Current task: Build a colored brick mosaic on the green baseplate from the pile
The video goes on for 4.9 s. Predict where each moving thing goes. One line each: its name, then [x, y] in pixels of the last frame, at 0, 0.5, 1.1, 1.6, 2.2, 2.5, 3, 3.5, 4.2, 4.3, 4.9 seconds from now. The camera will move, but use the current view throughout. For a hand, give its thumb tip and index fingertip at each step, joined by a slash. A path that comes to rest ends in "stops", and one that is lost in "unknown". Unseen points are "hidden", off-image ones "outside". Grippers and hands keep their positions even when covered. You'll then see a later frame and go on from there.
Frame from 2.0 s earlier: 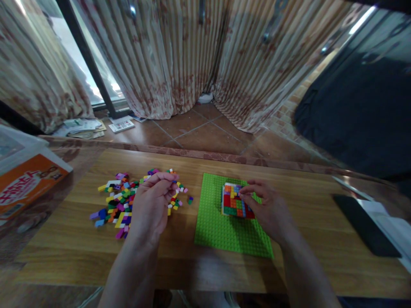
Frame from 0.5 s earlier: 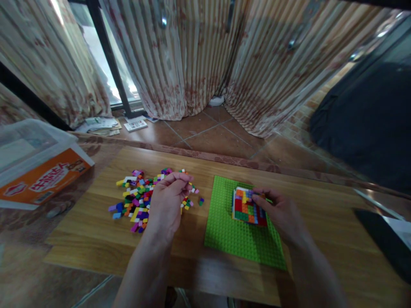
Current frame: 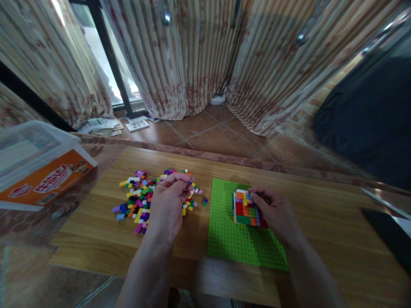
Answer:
small dark green brick: [205, 202] [205, 202] [202, 203] [200, 204] [252, 191] [251, 200] [250, 200] [250, 200] [250, 201] [250, 200] [244, 202]
right hand: [249, 193]/[247, 193] [240, 194]/[237, 192] [206, 207]/[197, 204] [202, 205]/[200, 208] [253, 193]/[250, 190] [254, 203]/[248, 201] [252, 203]/[247, 201] [251, 201]/[249, 201] [250, 200]/[252, 201] [250, 200]/[252, 201] [209, 208]/[202, 206]

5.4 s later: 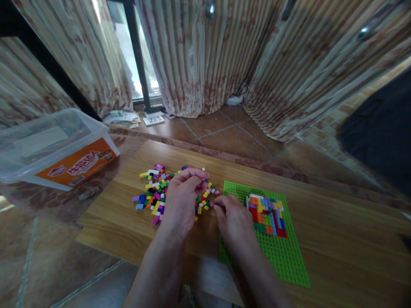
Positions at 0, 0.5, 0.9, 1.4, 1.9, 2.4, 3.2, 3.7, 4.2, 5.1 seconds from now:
small dark purple brick: [213, 204] [268, 200] [273, 204] stops
left hand: [208, 178]/[206, 178] [212, 179]/[210, 179] [219, 179]/[215, 178] [218, 178]/[216, 178] [219, 179]/[216, 177] [219, 179]/[217, 178] [220, 180]/[219, 179] stops
right hand: [218, 205]/[212, 207] [271, 203]/[263, 199] [284, 211]/[272, 208] [277, 209]/[270, 208] [277, 209]/[271, 207] [276, 208]/[272, 207] [275, 207]/[272, 206] [274, 207]/[271, 205] stops

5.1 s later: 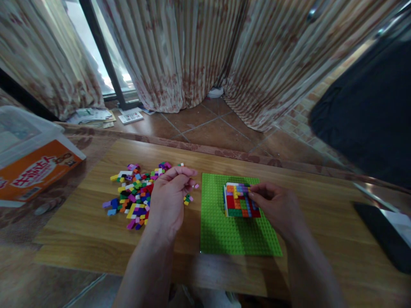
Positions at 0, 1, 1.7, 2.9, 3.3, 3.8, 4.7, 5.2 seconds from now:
small pale pink brick: hidden [191, 185] [191, 185] [262, 184] [257, 196] [257, 197] [251, 197] [252, 193]
left hand: [193, 175]/[192, 175] [191, 175]/[188, 175] [181, 174]/[179, 174] [176, 172]/[172, 171] [188, 173]/[185, 173] stops
right hand: [248, 192]/[247, 192] [251, 194]/[244, 181] [203, 199]/[197, 194] [262, 187]/[261, 186] [259, 196]/[252, 195] [260, 199]/[251, 198] [254, 199]/[248, 197] [254, 195]/[251, 195]

